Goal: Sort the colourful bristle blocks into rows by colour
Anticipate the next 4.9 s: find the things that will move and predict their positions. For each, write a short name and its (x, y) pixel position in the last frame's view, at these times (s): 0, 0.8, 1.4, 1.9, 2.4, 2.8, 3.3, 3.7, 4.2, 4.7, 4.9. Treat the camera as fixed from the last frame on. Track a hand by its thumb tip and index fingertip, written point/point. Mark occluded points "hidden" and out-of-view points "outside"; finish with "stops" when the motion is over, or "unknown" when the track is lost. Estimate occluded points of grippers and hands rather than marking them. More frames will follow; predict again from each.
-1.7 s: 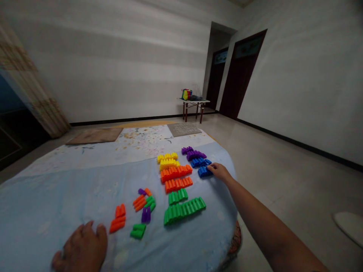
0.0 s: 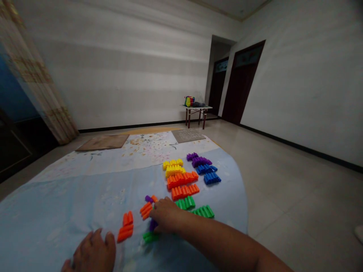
wide purple block: (153, 224) (202, 158) (197, 158) (197, 159) (197, 159) hidden hidden hidden hidden hidden hidden
orange three-peg block: (146, 211) (146, 211) (146, 211) (146, 211) (146, 211) (146, 211) (142, 213) (143, 215) (149, 200) (150, 200) (162, 187)
short green two-peg block: (156, 209) (156, 209) (156, 209) (156, 209) (156, 209) (156, 209) (156, 209) (156, 209) (148, 215) (137, 200) (137, 200)
right hand: (153, 233)/(154, 220) (204, 162)/(200, 155) (201, 160)/(195, 156) (200, 162)/(195, 154) (200, 161)/(194, 154) (161, 184)/(157, 179) (140, 223)/(142, 208) (140, 223)/(142, 210) (146, 209)/(149, 192) (150, 202)/(154, 199) (165, 187)/(165, 188)

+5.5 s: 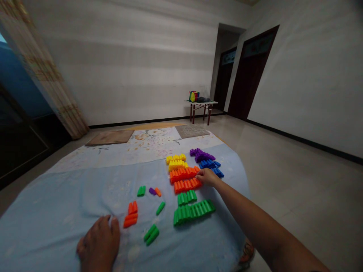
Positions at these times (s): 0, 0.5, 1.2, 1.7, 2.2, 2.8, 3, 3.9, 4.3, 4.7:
long orange two-peg block: (130, 220) (130, 220) (129, 223) (134, 223) (143, 214) (181, 183) (181, 184) hidden hidden hidden
short orange two-peg block: (133, 208) (133, 208) (133, 208) (133, 208) (133, 208) (133, 208) (133, 208) (131, 210) (164, 188) (189, 179)
right hand: (198, 177)/(197, 180) (192, 175)/(190, 175) (133, 223)/(130, 219) (131, 231)/(134, 218) (146, 221)/(139, 207) (184, 185)/(177, 179) (184, 188)/(177, 181) (134, 215)/(133, 208) (168, 194)/(160, 183) (191, 185)/(185, 177)

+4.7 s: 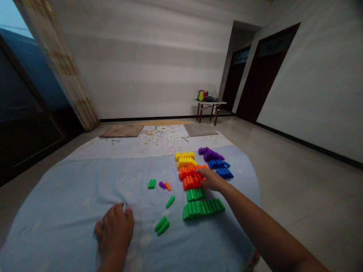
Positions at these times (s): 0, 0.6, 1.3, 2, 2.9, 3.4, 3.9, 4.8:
orange single-peg block: (168, 187) (168, 187) (167, 186) (175, 183) (188, 182) hidden hidden hidden
long green two-peg block: (162, 226) (162, 226) (162, 226) (162, 226) (162, 226) (158, 221) (160, 226) (204, 201)
right hand: (201, 182)/(194, 173) (196, 180)/(190, 174) (169, 189)/(165, 186) (178, 189)/(170, 179) (191, 189)/(183, 182) (157, 229)/(156, 215) (164, 228)/(153, 226) (209, 208)/(198, 197)

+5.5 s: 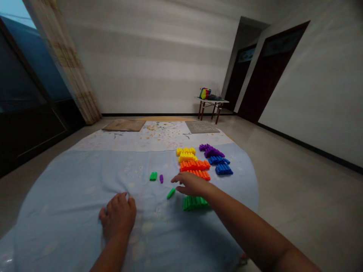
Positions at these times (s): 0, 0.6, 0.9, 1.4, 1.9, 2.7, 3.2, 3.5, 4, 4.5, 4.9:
short green two-peg block: (153, 176) (148, 182) (148, 194) (210, 192) (214, 195) hidden hidden hidden hidden hidden hidden
green single-peg block: (171, 193) (171, 193) (171, 193) (171, 193) (171, 193) (169, 190) (166, 196) (178, 184) (201, 190) (202, 187) (196, 184)
right hand: (177, 189)/(171, 183) (150, 187)/(146, 178) (150, 200)/(145, 189) (218, 199)/(205, 188) (216, 206)/(205, 190) (169, 195)/(165, 189) (170, 203)/(164, 196) (180, 191)/(174, 180) (201, 197)/(196, 191) (202, 194)/(198, 189) (197, 187)/(195, 185)

